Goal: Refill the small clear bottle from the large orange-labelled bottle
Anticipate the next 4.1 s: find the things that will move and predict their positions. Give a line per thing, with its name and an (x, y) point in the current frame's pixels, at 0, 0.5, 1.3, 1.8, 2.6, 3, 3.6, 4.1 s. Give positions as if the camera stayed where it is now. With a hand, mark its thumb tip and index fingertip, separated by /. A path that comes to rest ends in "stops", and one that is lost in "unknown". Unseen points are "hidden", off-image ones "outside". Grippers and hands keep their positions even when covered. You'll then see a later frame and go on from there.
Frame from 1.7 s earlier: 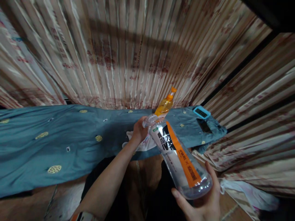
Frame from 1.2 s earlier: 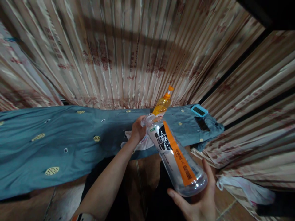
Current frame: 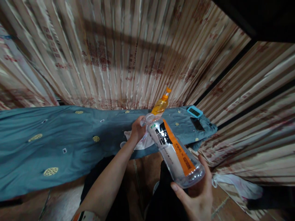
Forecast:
right hand: (172, 180)/(200, 158) (172, 179)/(200, 157) (174, 178)/(201, 158) (176, 177)/(203, 156) (176, 177)/(204, 155) (175, 174)/(205, 155) stops

